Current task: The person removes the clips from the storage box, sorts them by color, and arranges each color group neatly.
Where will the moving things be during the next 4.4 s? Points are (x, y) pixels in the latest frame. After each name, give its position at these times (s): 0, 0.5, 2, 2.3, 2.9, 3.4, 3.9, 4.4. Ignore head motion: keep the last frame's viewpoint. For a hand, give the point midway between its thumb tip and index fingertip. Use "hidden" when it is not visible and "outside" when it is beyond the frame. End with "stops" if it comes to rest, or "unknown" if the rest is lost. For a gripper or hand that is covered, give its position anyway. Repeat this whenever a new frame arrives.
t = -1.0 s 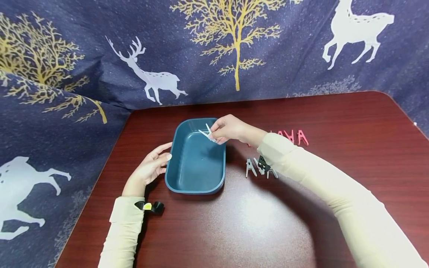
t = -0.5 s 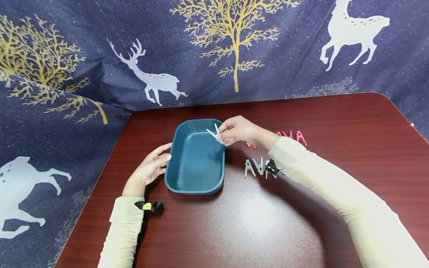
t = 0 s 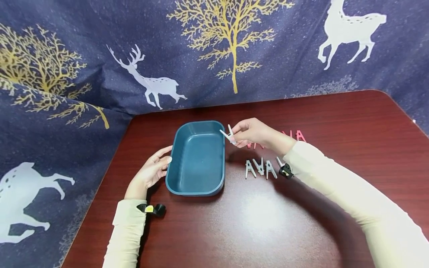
pale gray clothespin: (229, 136) (242, 139) (286, 153) (292, 155) (306, 160) (312, 165) stops
right hand: (230, 139) (244, 141) (288, 155) (293, 156) (308, 161) (315, 168) stops

